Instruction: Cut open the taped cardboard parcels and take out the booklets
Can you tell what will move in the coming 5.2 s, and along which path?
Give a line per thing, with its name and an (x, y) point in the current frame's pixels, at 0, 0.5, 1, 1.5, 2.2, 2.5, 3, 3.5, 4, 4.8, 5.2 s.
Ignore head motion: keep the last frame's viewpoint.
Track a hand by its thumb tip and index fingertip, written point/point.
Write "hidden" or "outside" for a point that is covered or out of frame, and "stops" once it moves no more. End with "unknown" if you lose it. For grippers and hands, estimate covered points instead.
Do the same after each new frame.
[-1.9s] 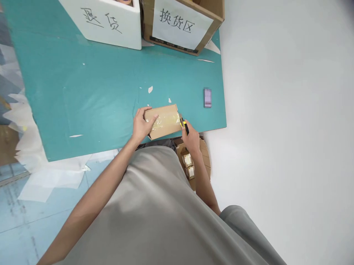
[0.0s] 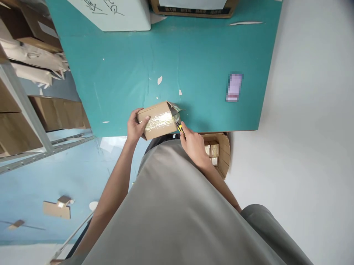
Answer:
taped cardboard parcel: (158, 121) (159, 120) (158, 121) (157, 120) (152, 122) (144, 120) (141, 112) (123, 106) (88, 119) stops
black and yellow utility knife: (180, 129) (181, 130) (178, 129) (181, 128) (201, 109) (197, 116) stops
pink booklet: hidden hidden hidden hidden hidden hidden hidden (147, 107) (92, 105) outside (31, 85)
white foam sheet: hidden hidden hidden hidden hidden (165, 117) (156, 109) hidden hidden hidden hidden
left hand: (149, 117)/(143, 110) (150, 117)/(143, 110) (150, 118)/(143, 110) (149, 117)/(143, 110) (145, 117)/(142, 109) (128, 118)/(122, 112) (123, 104)/(130, 107) (112, 108)/(116, 103) (92, 100)/(103, 90) (73, 107)/(80, 93) (61, 96)/(87, 93)
right hand: (183, 134)/(182, 122) (184, 136)/(182, 124) (183, 138)/(180, 123) (179, 131)/(181, 122) (197, 112)/(204, 106) (175, 111)/(175, 111) (166, 112)/(172, 110) (153, 104)/(161, 109) (123, 83)/(137, 88) (57, 85)/(68, 72) (81, 82)/(101, 71)

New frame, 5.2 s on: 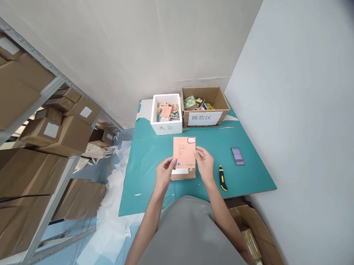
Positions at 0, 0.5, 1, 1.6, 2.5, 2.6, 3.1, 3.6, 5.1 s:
pink booklet: (184, 152) (180, 151) (180, 151) (190, 153) (194, 159) (188, 159) (184, 172) (163, 109) (163, 109)
left hand: (176, 159)/(177, 159) (173, 158)/(174, 160) (172, 158)/(173, 160) (171, 160)/(169, 153) (178, 163)/(182, 163) (172, 160)/(176, 162) (172, 172)/(171, 169) (152, 132)/(149, 127) (179, 174)/(182, 169)
right hand: (195, 151)/(194, 148) (196, 150)/(196, 154) (193, 153)/(192, 153) (190, 154)/(188, 153) (192, 153)/(193, 152) (189, 156)/(191, 158) (186, 171)/(185, 168) (177, 129)/(179, 125) (189, 176)/(190, 164)

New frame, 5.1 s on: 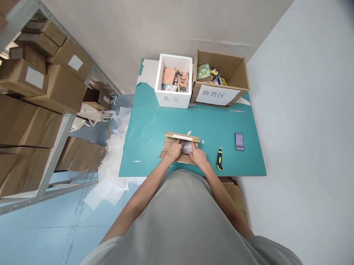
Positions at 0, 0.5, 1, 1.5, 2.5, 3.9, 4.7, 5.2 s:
white foam sheet: (186, 147) (164, 147) (97, 143) (66, 154) hidden hidden hidden hidden
left hand: (180, 150)/(184, 145) (158, 151)/(158, 151) (93, 146)/(93, 139) (152, 150)/(156, 149) (169, 152)/(167, 140) (167, 147)/(164, 147) (169, 151)/(172, 156) (175, 148)/(170, 148)
right hand: (189, 153)/(192, 142) (171, 154)/(171, 145) (127, 150)/(126, 141) (183, 154)/(182, 157) (182, 150)/(179, 147) (191, 147)/(191, 147) (195, 153)/(194, 155) (205, 148)/(207, 145)

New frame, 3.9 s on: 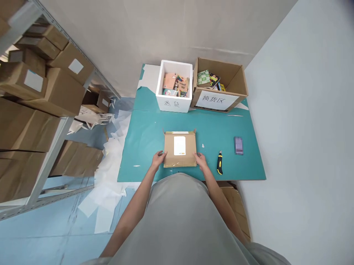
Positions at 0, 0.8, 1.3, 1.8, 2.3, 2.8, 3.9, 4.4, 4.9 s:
taped cardboard parcel: (180, 149) (180, 150) (184, 148) (179, 153) (196, 167) (211, 221) outside outside outside
left hand: (168, 151)/(165, 152) (170, 156)/(172, 161) (176, 152)/(171, 152) (172, 152)/(167, 151) (184, 164)/(183, 160) (196, 250)/(198, 243) outside outside outside
right hand: (192, 151)/(192, 152) (196, 158)/(194, 160) (205, 152)/(208, 150) (205, 157)/(204, 157) (239, 210)/(230, 197) outside outside outside outside

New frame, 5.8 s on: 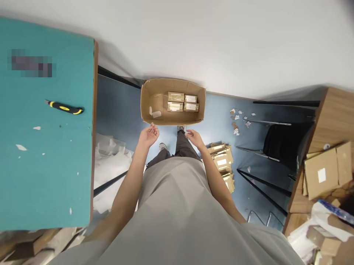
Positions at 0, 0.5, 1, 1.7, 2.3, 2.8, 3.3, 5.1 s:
long taped cardboard parcel: (175, 107) (175, 107) (175, 107) (174, 107) (164, 111) (91, 121) (59, 142) hidden
small taped parcel with white label: (191, 107) (191, 107) (191, 107) (191, 107) (191, 107) (191, 107) (191, 107) (176, 113)
left hand: (154, 129)/(152, 124) (160, 99)/(159, 96) (161, 110)/(160, 109) (170, 109)/(169, 108) (157, 116)/(155, 113) (79, 135)/(68, 133) (92, 132)/(83, 129) (170, 118)/(169, 115)
right hand: (185, 134)/(185, 132) (184, 104)/(185, 104) (184, 110)/(183, 111) (178, 112)/(180, 110) (171, 115)/(173, 115) (118, 124)/(119, 119) (108, 142)/(112, 142) (182, 118)/(183, 118)

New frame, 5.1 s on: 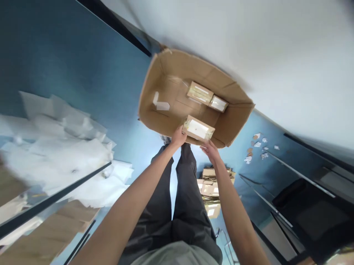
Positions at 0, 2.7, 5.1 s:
wide taped cardboard parcel: (200, 93) (195, 104) hidden
left hand: (185, 133)/(185, 125) (182, 115)/(179, 108) unknown
right hand: (205, 141)/(205, 138) (200, 117)/(202, 114) (221, 113)/(222, 112)

